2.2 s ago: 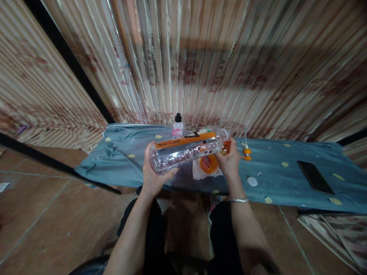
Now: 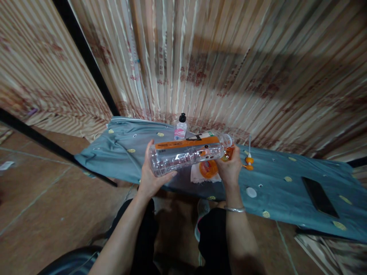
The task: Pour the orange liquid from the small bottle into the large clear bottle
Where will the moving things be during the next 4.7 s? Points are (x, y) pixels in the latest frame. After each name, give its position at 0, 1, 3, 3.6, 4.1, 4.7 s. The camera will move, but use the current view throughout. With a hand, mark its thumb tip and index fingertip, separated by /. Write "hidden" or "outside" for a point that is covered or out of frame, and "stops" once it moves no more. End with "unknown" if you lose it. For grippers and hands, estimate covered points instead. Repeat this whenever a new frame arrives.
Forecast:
left hand: (176, 171)/(152, 139) (178, 173)/(152, 139) (174, 173)/(157, 147) stops

